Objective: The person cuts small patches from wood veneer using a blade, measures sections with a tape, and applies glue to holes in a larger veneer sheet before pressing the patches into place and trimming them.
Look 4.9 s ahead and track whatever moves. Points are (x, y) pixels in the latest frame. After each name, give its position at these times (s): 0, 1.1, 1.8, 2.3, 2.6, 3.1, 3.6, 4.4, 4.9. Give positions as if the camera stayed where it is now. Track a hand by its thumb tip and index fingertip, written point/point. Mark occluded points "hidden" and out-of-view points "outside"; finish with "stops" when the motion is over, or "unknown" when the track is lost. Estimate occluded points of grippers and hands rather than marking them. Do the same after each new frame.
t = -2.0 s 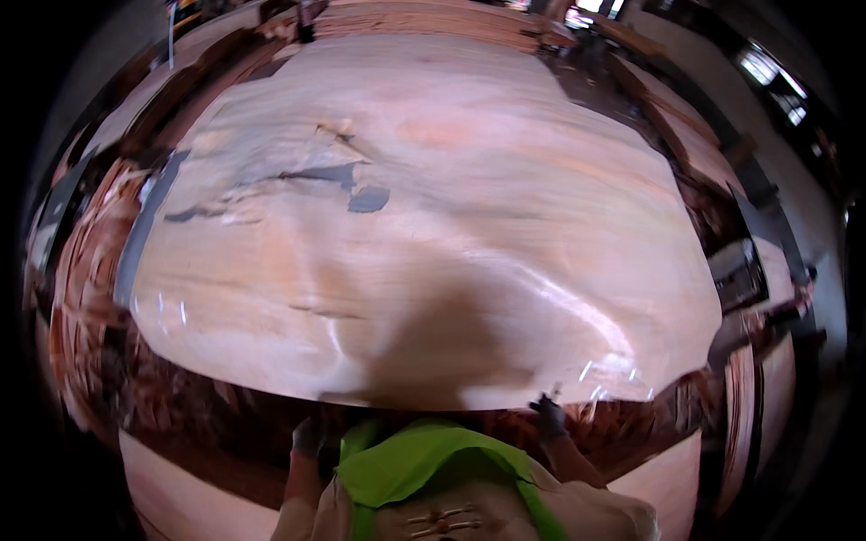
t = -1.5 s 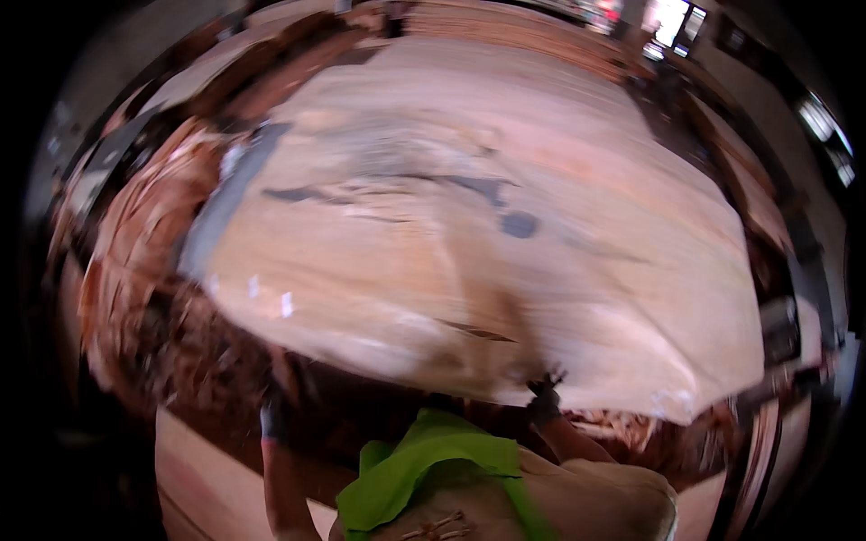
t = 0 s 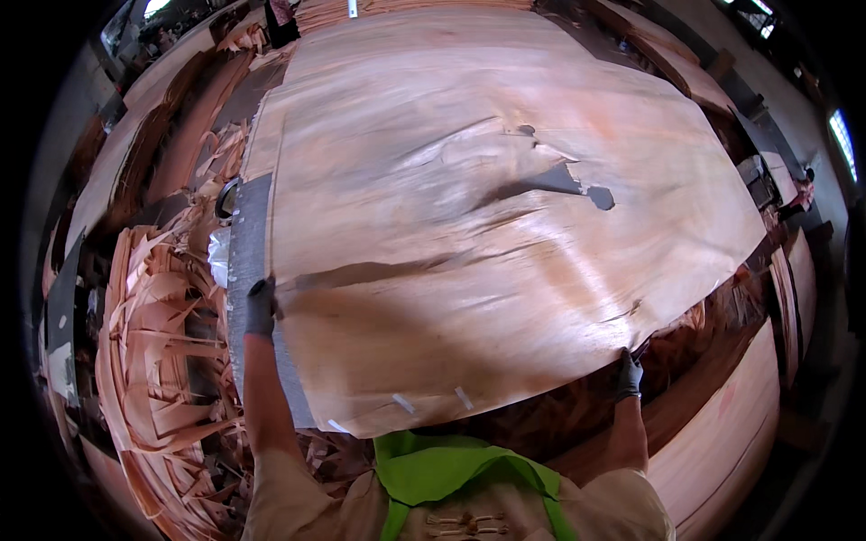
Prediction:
large pale veneer sheet with holes: (501, 216) (454, 248) (471, 215) (473, 215) (213, 171) stops
black utility knife: hidden (602, 389) (534, 293) (527, 294) (523, 290) (466, 337) (363, 369) (206, 414) (137, 401)
left hand: (272, 275)/(276, 292) (264, 342)/(256, 343) (365, 239)/(347, 214) (376, 248)/(363, 224) (361, 318)/(346, 287) (343, 446)/(323, 430) (288, 487)/(271, 480) (221, 509)/(213, 510) (145, 493)/(140, 496)
right hand: (624, 351)/(623, 357) (595, 382)/(594, 391) (540, 291)/(543, 271) (528, 292)/(537, 272) (531, 287)/(537, 273) (464, 339)/(460, 338) (356, 374)/(357, 371) (202, 414)/(208, 417) (137, 408)/(140, 406)

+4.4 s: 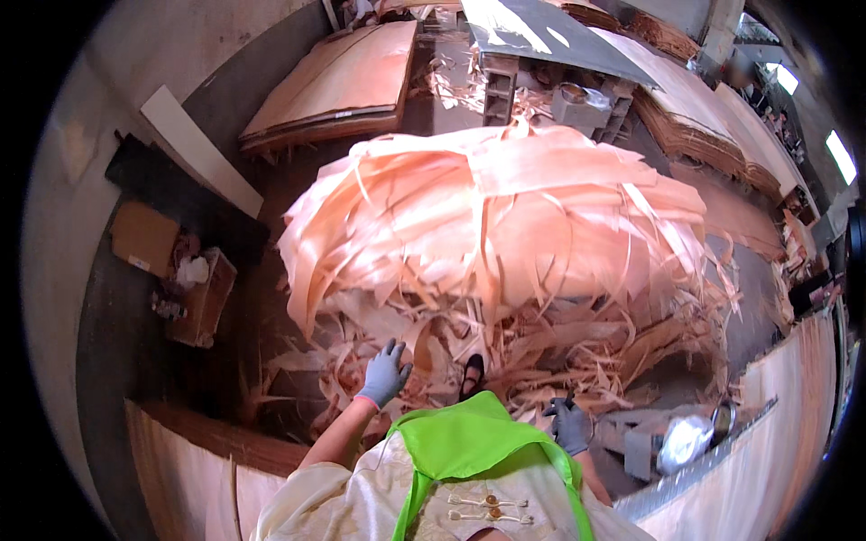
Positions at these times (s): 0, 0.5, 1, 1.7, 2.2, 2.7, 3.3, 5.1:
wide pink veneer piece with a knot: hidden hidden (413, 92) (413, 92) (413, 92) (521, 136) (483, 48) hidden
black utility knife: (558, 406) (558, 239) (552, 219) (556, 238) (552, 234) (679, 298) (679, 247) (606, 504)
long salmon veneer strip: (562, 165) (562, 165) (558, 209) (569, 223) (591, 211) (620, 299) (598, 278) hidden
short pale pink veneer strip: hidden (469, 122) (477, 135) (471, 101) (531, 173) (693, 239) (667, 223) hidden
thin veneer ribbon: hidden hidden hidden (518, 87) (518, 87) (534, 143) (484, 92) (577, 432)
left hand: (409, 367)/(402, 343) (413, 200)/(404, 179) (448, 144)/(434, 143) (480, 137)/(487, 127) (490, 213)/(501, 215) (457, 135)/(461, 135) (420, 4)/outside unknown
right hand: (557, 398)/(552, 404) (548, 232)/(548, 238) (554, 199)/(555, 208) (546, 233)/(542, 237) (535, 226)/(544, 226) (657, 281)/(670, 282) (663, 234)/(669, 234) (619, 477)/(622, 473)

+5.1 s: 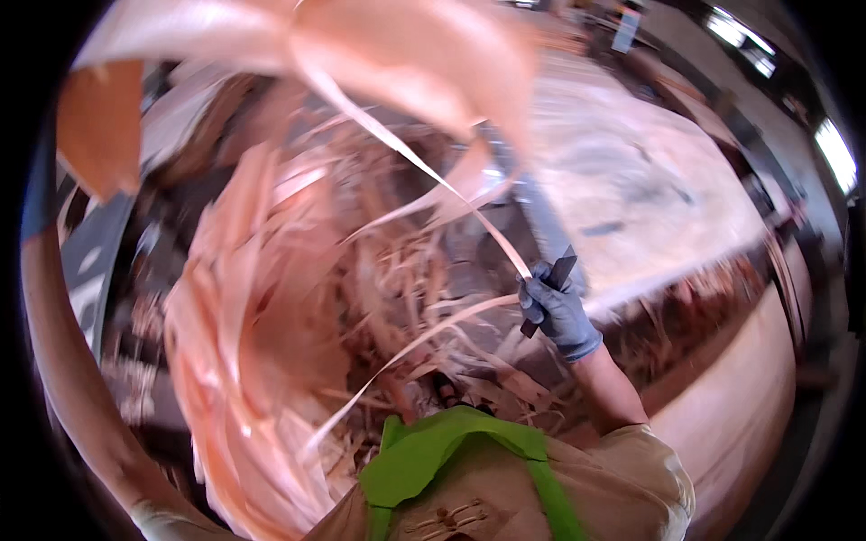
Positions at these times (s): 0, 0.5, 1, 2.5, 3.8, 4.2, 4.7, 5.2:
large pale veneer sheet with holes: (636, 183) (636, 183) (636, 183) (656, 191) (685, 181) (670, 190) (645, 196) (566, 206)
wide pink veneer piece with a knot: hidden hidden (785, 193) (618, 216) stops
black utility knife: (549, 291) (740, 334) (762, 382) hidden (715, 252) (714, 250) stops
thin veneer ribbon: (474, 308) (673, 329) (665, 349) hidden hidden hidden hidden hidden
right hand: (525, 284)/(520, 279) (734, 315)/(731, 315) (763, 373)/(768, 375) (709, 264)/(705, 269) (712, 246)/(711, 251) (707, 272)/(705, 273) (718, 277)/(713, 280) (709, 241)/(707, 241)

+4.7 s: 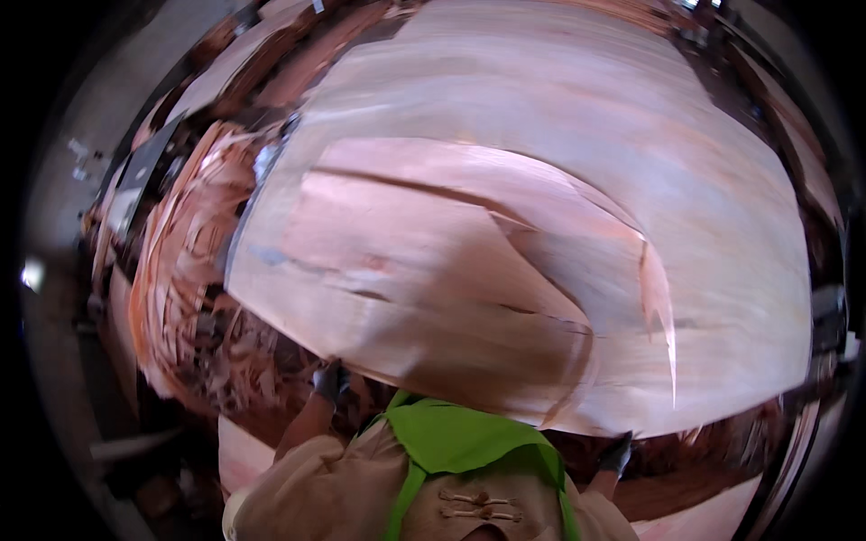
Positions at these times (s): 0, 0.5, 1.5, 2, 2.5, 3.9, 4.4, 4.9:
large pale veneer sheet with holes: (528, 223) (528, 208) (528, 208) (517, 145) (487, 116) (464, 144) (470, 151) (475, 165)
black utility knife: (644, 379) (635, 373) (501, 260) (492, 267) (492, 260) hidden (556, 175) (487, 129)
small torn tan veneer scrap: hidden hidden hidden hidden (451, 90) (474, 103) (463, 125) (460, 126)
left hand: (339, 356)/(339, 361) (308, 301)/(293, 287) (446, 101)/(441, 89) (478, 83)/(471, 78) (450, 118)/(449, 114) (448, 92)/(448, 85) (431, 112)/(433, 104) (439, 107)/(443, 98)
right hand: (630, 433)/(626, 428) (629, 367)/(631, 364) (489, 262)/(498, 249) (485, 266)/(495, 248) (485, 260)/(497, 241) (515, 270)/(525, 269) (551, 173)/(555, 172) (487, 129)/(493, 132)

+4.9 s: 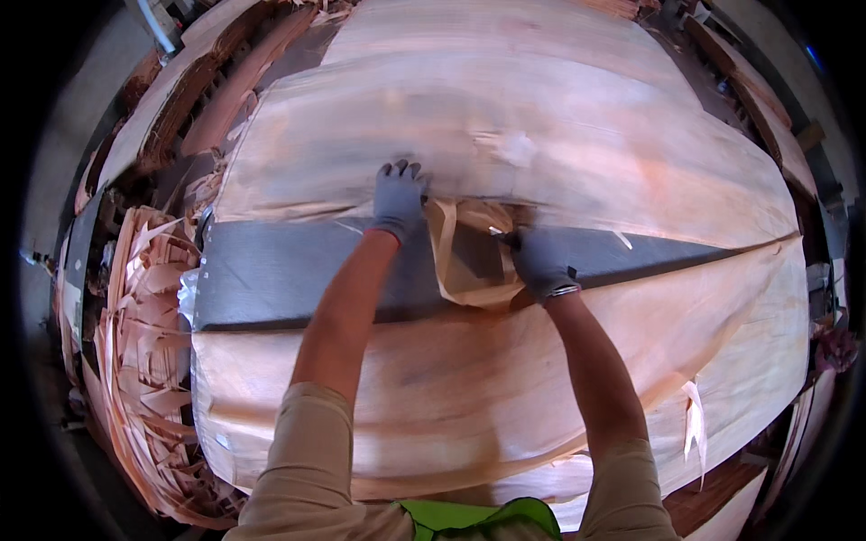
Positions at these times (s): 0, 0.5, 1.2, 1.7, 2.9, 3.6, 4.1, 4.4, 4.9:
large pale veneer sheet with holes: (494, 298) (497, 299) (495, 289) (509, 287) (524, 316) (530, 277) (546, 265) (550, 261) (543, 281)
black utility knife: (506, 238) (579, 259) hidden hidden (631, 411) (626, 422) (553, 512) (555, 512) (572, 515)
small torn tan veneer scrap: (471, 250) (497, 212) (482, 163) hidden hidden hidden hidden hidden hidden
left hand: (419, 194)/(424, 177) (414, 136)/(412, 138) (416, 79)/(418, 74) (395, 186)/(404, 175) (321, 465)/(325, 456) (260, 152)/(256, 147) (283, 124)/(268, 92) (502, 275)/(524, 240) (459, 296)/(470, 272)
right hand: (509, 241)/(515, 242) (565, 232)/(557, 231) (577, 180)/(573, 161) (630, 214)/(623, 205) (629, 390)/(623, 398) (624, 423)/(626, 413) (548, 512)/(554, 506) (549, 512)/(555, 506) (568, 511)/(574, 506)

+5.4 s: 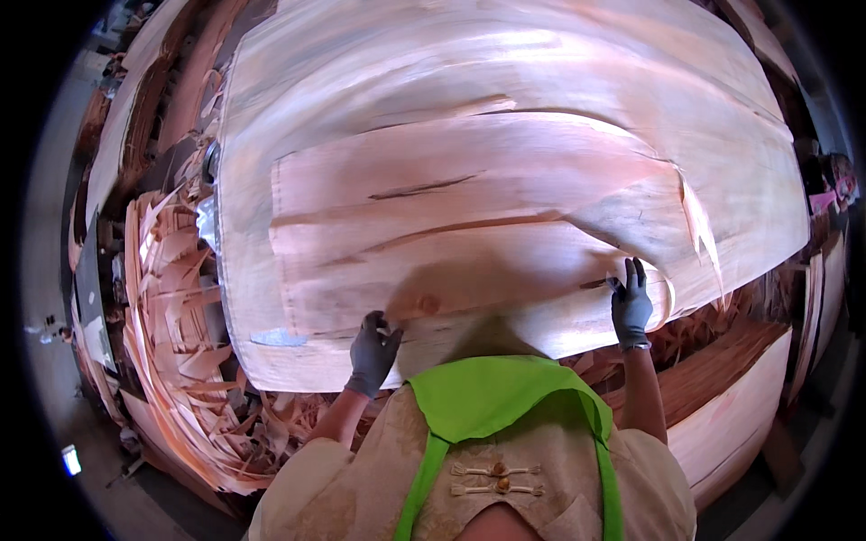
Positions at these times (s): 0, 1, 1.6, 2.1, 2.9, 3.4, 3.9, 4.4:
wide pink veneer piece with a knot: (467, 216) (516, 252) (515, 139) (436, 137) (487, 178) (488, 161) (498, 194) (496, 213)
black utility knife: (606, 283) (670, 297) (743, 152) (670, 281) (613, 264) (672, 194) (671, 270) (647, 284)
left hand: (397, 333)/(381, 315) (435, 336)/(456, 334) (309, 131)/(337, 138) (335, 243)/(339, 226) (388, 268)/(387, 261) (327, 223)/(331, 210) (390, 258)/(394, 252) (367, 312)/(364, 310)
right hand: (616, 279)/(630, 261) (670, 303)/(667, 295) (738, 154)/(734, 149) (671, 277)/(661, 272) (629, 226)/(602, 231) (675, 165)/(668, 172) (672, 243)/(671, 256) (646, 260)/(646, 271)

